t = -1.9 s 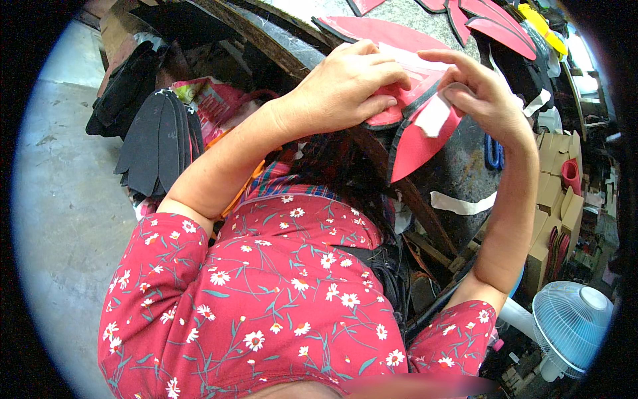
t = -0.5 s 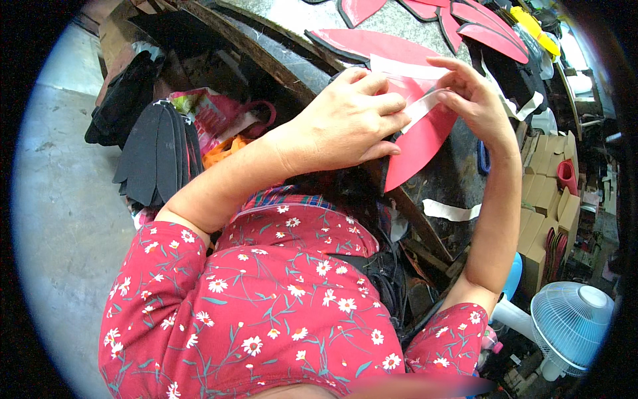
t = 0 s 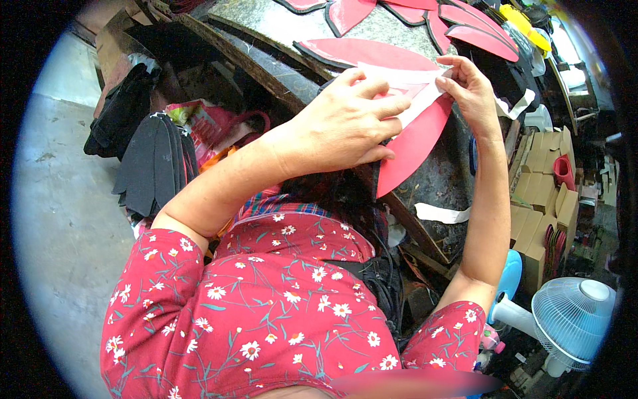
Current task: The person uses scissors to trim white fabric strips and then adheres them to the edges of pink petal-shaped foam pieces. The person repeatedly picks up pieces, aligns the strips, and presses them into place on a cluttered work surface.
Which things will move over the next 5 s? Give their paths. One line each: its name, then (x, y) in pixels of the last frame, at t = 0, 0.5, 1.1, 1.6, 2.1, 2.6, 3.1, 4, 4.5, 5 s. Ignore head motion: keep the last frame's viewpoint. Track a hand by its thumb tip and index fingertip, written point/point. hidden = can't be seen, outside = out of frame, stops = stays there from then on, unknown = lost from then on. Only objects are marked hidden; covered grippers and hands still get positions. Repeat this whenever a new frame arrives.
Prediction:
blue-handled scissors: (474, 150) (474, 150) (474, 150) (474, 150) (474, 150) (474, 150) (474, 150) (474, 150) (474, 150) (485, 136)
white fabric strip: (418, 105) (424, 103) (424, 104) (431, 101) (429, 112) (427, 109) (425, 109) (416, 114) stops
left hand: (386, 153)/(400, 123) (414, 117)/(429, 104) (414, 117)/(424, 103) (417, 118)/(428, 103) (414, 116)/(427, 100) (409, 116)/(428, 100) (411, 116)/(429, 99) (411, 117)/(426, 99) (394, 137)/(411, 107) (425, 94)/(426, 74)
right hand: (439, 79)/(437, 61) (439, 81)/(443, 63) (445, 81)/(447, 69) (447, 87)/(448, 72) (443, 87)/(441, 81) (448, 78)/(449, 66) (441, 84)/(449, 66) (440, 106)/(451, 75) (470, 122)/(475, 106) (478, 155)/(489, 147)

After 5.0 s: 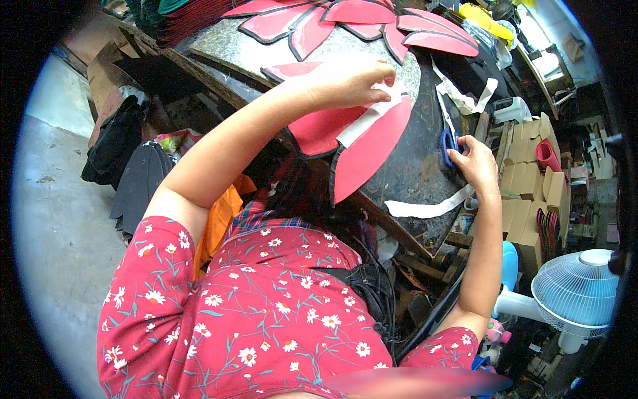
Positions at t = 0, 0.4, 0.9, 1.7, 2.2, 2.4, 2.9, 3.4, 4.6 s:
blue-handled scissors: (448, 130) (456, 134) (429, 126) (435, 121) (435, 121) (435, 121) (435, 121) (435, 121) (446, 130)
short white fabric scrap: hidden hidden (441, 86) (441, 86) (441, 88) (451, 78) (399, 93) (402, 92) (410, 96)
left hand: (387, 102)/(387, 84) (389, 102)/(396, 67) (391, 103)/(397, 63) (390, 103)/(395, 66) (390, 105)/(395, 74) (390, 105)/(395, 77) (390, 103)/(401, 79) (388, 105)/(402, 100) (399, 97)/(386, 76)
right hand: (450, 152)/(461, 144) (456, 160)/(470, 151) (437, 163)/(459, 142) (455, 128)/(466, 124) (448, 86)/(447, 81) (456, 79)/(455, 78) (413, 92)/(411, 90) (409, 96)/(410, 83) (451, 149)/(459, 142)

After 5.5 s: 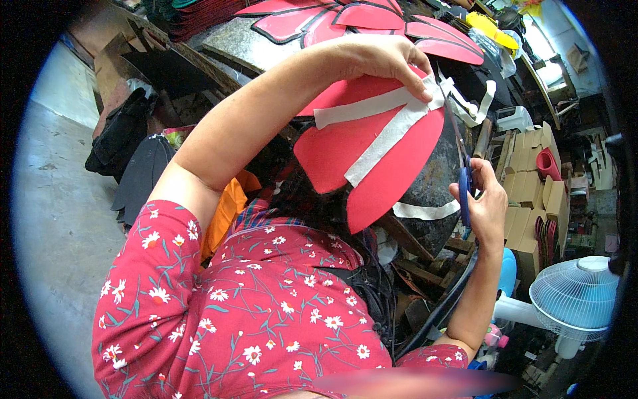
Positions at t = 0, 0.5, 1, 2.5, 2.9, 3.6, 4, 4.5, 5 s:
pink three-petal foam piece: (367, 135) (360, 143) (330, 154) (144, 188) stops
pink three-petal foam piece: (446, 41) (446, 41) (446, 41) (446, 41) (446, 41) (474, 29) (382, 111) (376, 111) (371, 109)
blue-handled scissors: (462, 158) (462, 176) (452, 146) (433, 124) stops
white fabric strip: (389, 138) (375, 145) (355, 154) (148, 179) stops
short white fabric scrap: (434, 92) (437, 107) (411, 91) hidden hidden hidden hidden hidden hidden
left hand: (426, 103)/(426, 89) (426, 116)/(429, 111) (419, 90)/(414, 91) (309, 91)/(317, 72) (390, 86)/(388, 75) (373, 30)/(368, 20) (355, 80)/(353, 43) (375, 133)/(379, 97) (378, 218)/(398, 202)
right hand: (448, 186)/(468, 168) (449, 199)/(461, 184) (451, 148)/(459, 151) (448, 176)/(459, 157) (438, 105)/(440, 91) (478, 51)/(473, 36) (417, 161)/(408, 139) (469, 198)/(457, 196) (477, 218)/(477, 201)

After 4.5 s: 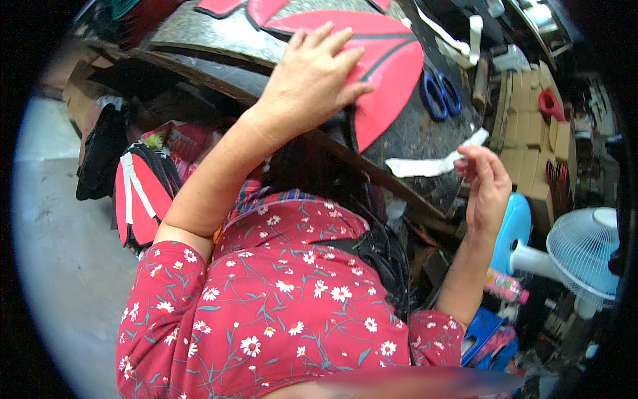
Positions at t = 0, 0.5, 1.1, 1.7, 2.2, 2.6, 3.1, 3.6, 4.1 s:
blue-handled scissors: (432, 74) (432, 74) (432, 74) (432, 74) (460, 126) (471, 188) (448, 218) (447, 220) hidden
long white fabric strip: (440, 166) (447, 162) (440, 162) (417, 155) (381, 163) (383, 167) (391, 177) (399, 169) hidden
left hand: (366, 90)/(365, 49) (383, 182)/(403, 164) (384, 190)/(395, 182) (416, 117)/(425, 111) (426, 114)/(423, 120) (437, 127)/(433, 135) (440, 155)/(429, 163) (440, 168)/(428, 174) (435, 251)/(438, 242)
right hand: (480, 153)/(467, 151) (489, 172)/(488, 154) (472, 137)/(473, 139) (434, 113)/(435, 106) (471, 154)/(471, 146) (460, 230)/(459, 204) (420, 262)/(437, 235) (434, 243)/(441, 236) (456, 188)/(462, 170)

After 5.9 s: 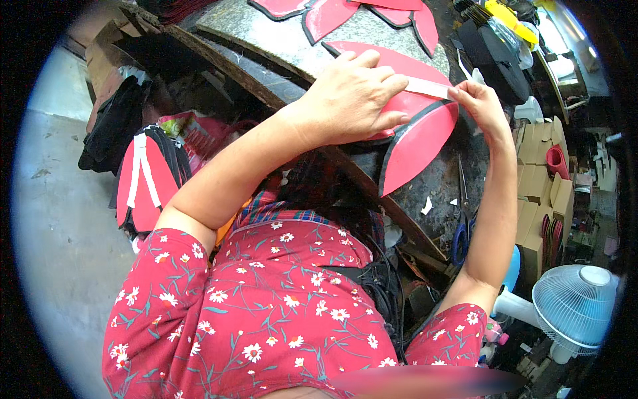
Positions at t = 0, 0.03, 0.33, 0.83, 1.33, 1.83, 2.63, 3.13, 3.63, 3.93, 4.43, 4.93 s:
blue-handled scissors: (465, 214) (465, 214) (465, 214) (465, 214) (465, 214) (465, 214) (468, 221) (462, 165) (463, 147) (465, 171) (461, 176) (461, 176)
long white fabric strip: (427, 88) (428, 87) (433, 87) (437, 99) (440, 95) (440, 94) (391, 72) stops
curled white fabric strip: (489, 95) (489, 95) (489, 95) (489, 95) (489, 95) (489, 95) (489, 95) (489, 95) (489, 95) (489, 95) (489, 95) (480, 80)
left hand: (402, 121)/(400, 82) (404, 120)/(404, 81) (417, 118)/(417, 87) (407, 113)/(409, 100) (421, 127)/(424, 94) (414, 127)/(411, 90) (424, 107)/(426, 90) (421, 83)/(416, 63) (423, 83)/(413, 65) (424, 83)/(413, 65) (425, 65)/(414, 50) (416, 57)/(413, 51)
right hand: (448, 87)/(450, 95) (448, 86)/(450, 93) (443, 84)/(446, 91) (456, 106)/(458, 111) (447, 96)/(455, 102) (480, 169)/(489, 167) (468, 244)/(483, 227) (453, 183)/(472, 176) (456, 159)/(467, 159) (462, 192)/(475, 183) (481, 113)/(478, 111) (483, 98)/(483, 92)

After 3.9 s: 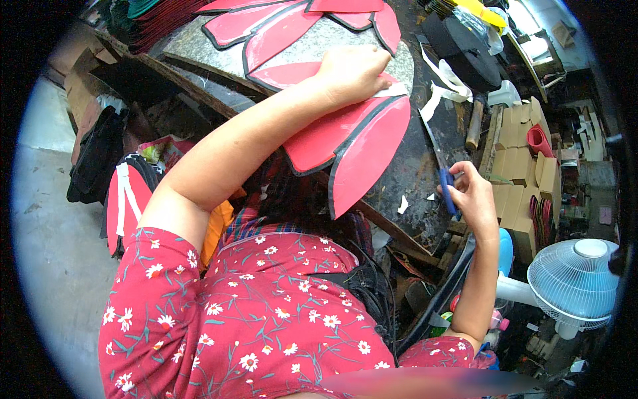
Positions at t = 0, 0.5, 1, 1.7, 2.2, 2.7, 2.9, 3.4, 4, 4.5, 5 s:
curled white fabric strip: (456, 81) (456, 81) (450, 71) (470, 122) (490, 121) (500, 146) (503, 178) (500, 198) (450, 191) (432, 199) (409, 186)
thin white fabric strip: (434, 67) (434, 67) (434, 67) (438, 122) (460, 128) (450, 115) (431, 119) (432, 131) stops
left hand: (389, 82)/(377, 66) (389, 65)/(377, 51) (380, 57)/(377, 52) (416, 84)/(402, 66) (448, 136)/(444, 117) (424, 99)/(426, 94) (417, 92)/(420, 87) (464, 200)/(464, 181) (428, 195)/(433, 179) (419, 200)/(428, 179) (377, 173)/(387, 167)
right hand: (441, 185)/(453, 174) (452, 104)/(449, 102) (454, 89)/(454, 83) (495, 106)/(480, 94) (516, 116)/(504, 100) (548, 166)/(540, 148) (548, 182)/(541, 166) (546, 185)/(537, 162) (496, 170)/(486, 163) (449, 192)/(439, 175) (431, 181)/(434, 177)

